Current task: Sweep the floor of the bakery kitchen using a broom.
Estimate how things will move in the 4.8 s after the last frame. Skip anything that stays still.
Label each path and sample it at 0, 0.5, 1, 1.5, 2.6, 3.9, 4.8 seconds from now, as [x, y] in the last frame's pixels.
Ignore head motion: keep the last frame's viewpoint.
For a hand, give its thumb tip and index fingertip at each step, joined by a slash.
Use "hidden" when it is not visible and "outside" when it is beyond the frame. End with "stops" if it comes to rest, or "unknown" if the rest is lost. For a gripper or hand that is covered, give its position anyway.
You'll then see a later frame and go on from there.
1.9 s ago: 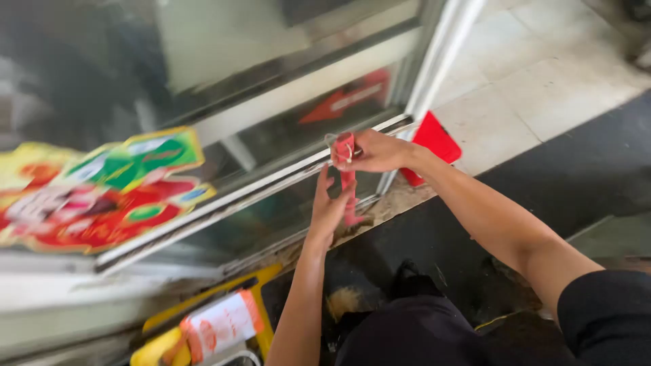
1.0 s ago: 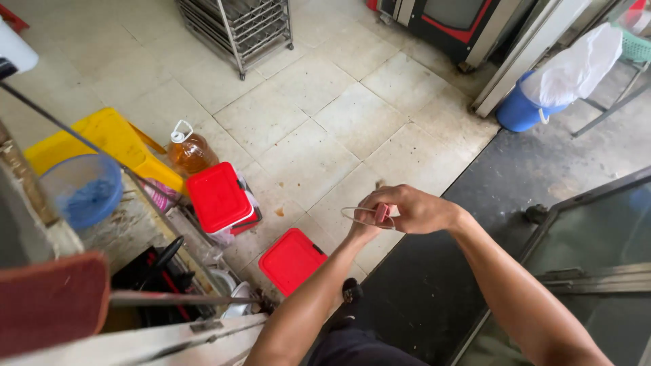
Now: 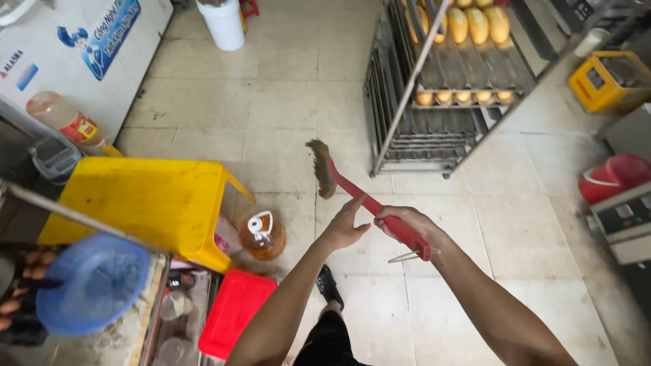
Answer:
red-handled grass broom: [356, 193] [328, 23] outside outside outside outside outside
left hand: [369, 225]/[365, 194] [327, 75]/[328, 73] outside outside outside outside outside
right hand: [379, 210]/[378, 216] [340, 43]/[337, 44] outside outside outside outside outside

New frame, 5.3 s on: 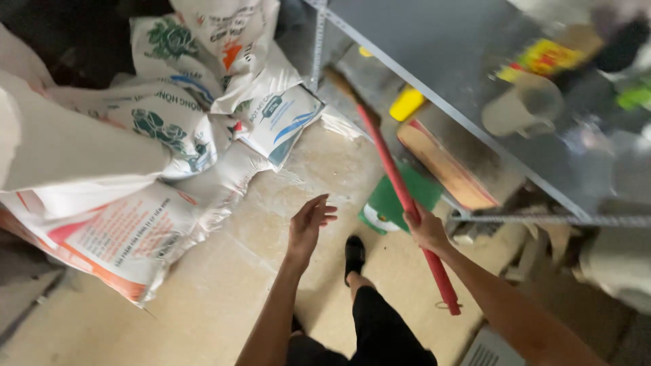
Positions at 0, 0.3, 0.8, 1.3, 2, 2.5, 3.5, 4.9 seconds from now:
red-handled grass broom: [392, 171] [403, 109] [404, 145] [388, 182] [358, 73] [402, 123] [409, 169] [340, 224]
left hand: [322, 204]/[327, 196] [327, 194]/[329, 187] [345, 193]/[348, 188] [339, 212]/[342, 207] [328, 208]/[330, 204] [331, 204]/[335, 200] [322, 259]/[328, 254] [358, 253]/[348, 248]
right hand: [403, 214]/[411, 198] [406, 135]/[414, 133] [451, 189]/[450, 171] [419, 216]/[416, 202] [366, 99]/[372, 85] [436, 151]/[433, 132] [420, 205]/[424, 196] [417, 225]/[417, 225]

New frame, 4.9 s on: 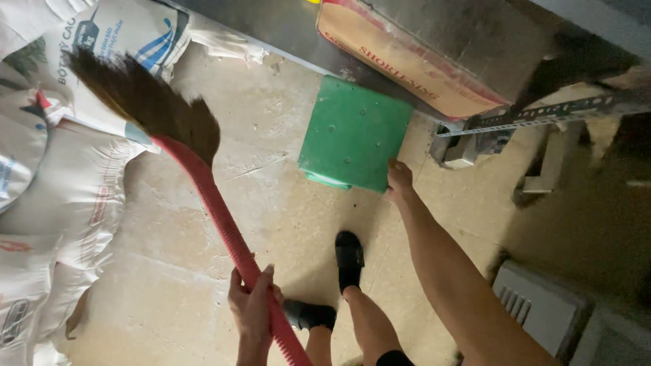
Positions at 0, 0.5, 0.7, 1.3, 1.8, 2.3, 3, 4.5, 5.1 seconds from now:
red-handled grass broom: [226, 224] [276, 215] [341, 208] [494, 213] [425, 237] [374, 246] [344, 230] [281, 173] [190, 329]
green kitchen scale: [354, 137] [404, 196] [410, 198] stops
left hand: [270, 267]/[256, 258] [302, 298]/[293, 266] [372, 274]/[361, 261] [364, 336]/[367, 315] [319, 340]/[326, 315] [294, 347]/[302, 324] [248, 337]/[265, 324] outside/[223, 355] outside
right hand: [384, 160]/[385, 158] [439, 227]/[440, 227] [439, 263]/[426, 246] [481, 290]/[502, 258] [457, 354]/[475, 311] [400, 336]/[415, 291] [357, 293]/[361, 275] [285, 190]/[288, 181] [220, 353]/[207, 320]

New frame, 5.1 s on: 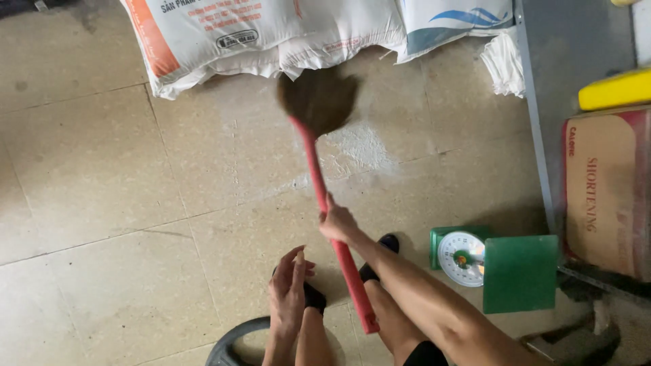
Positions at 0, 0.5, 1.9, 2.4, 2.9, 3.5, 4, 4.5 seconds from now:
red-handled grass broom: [318, 183] [376, 190] [391, 218] [434, 201] [269, 267] [470, 254] [196, 343] [309, 255]
left hand: [301, 259]/[304, 248] [286, 272]/[289, 259] [303, 300]/[307, 282] [341, 313]/[337, 290] [303, 363]/[302, 334] [293, 363]/[299, 337] outside outside
right hand: [322, 220]/[330, 191] [423, 272]/[425, 248] [437, 287]/[440, 263] [423, 238]/[430, 236] [311, 316]/[304, 305] [452, 285]/[456, 294] outside/[279, 344] [364, 315]/[356, 279]

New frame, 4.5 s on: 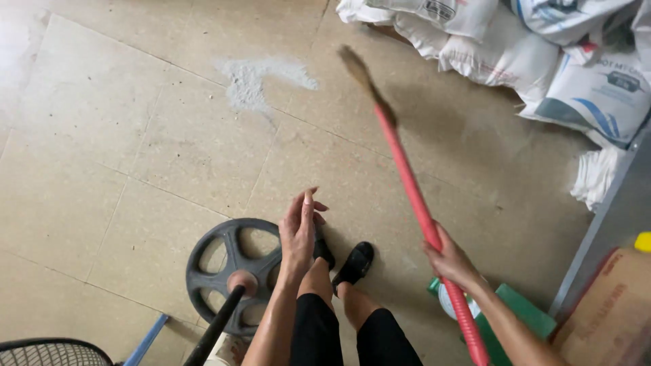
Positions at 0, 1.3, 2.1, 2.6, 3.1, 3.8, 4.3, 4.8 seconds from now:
red-handled grass broom: [407, 178] [280, 28] [164, 7] outside [17, 65] [37, 47] outside [163, 81]
left hand: [307, 199]/[315, 189] [128, 93]/[135, 85] outside outside outside outside outside [82, 8]/[98, 22]
right hand: [421, 243]/[427, 218] [295, 79]/[303, 60] [204, 23]/[206, 31] outside [44, 73]/[59, 77] [46, 63]/[60, 66] outside [146, 11]/[160, 15]

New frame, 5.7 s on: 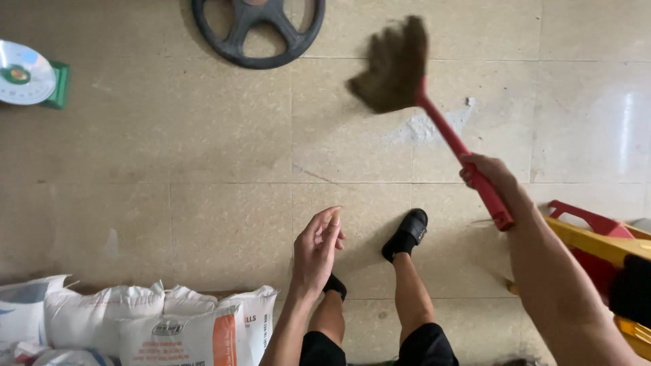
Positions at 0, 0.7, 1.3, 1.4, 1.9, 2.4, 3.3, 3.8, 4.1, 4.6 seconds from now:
red-handled grass broom: [446, 132] [396, 203] outside [644, 103] [564, 199] outside [564, 42] outside outside outside
left hand: [337, 221]/[341, 210] [469, 182]/[470, 177] [557, 161]/[550, 162] [568, 155]/[562, 158] [609, 134]/[599, 141] [604, 81]/[596, 92] outside/[593, 2] outside outside outside
right hand: [459, 158]/[458, 160] [437, 245]/[430, 232] [643, 153]/outside [637, 167]/[648, 155] [598, 235]/[586, 227] outside [593, 71]/[581, 73] outside [589, 42]/[569, 38] outside

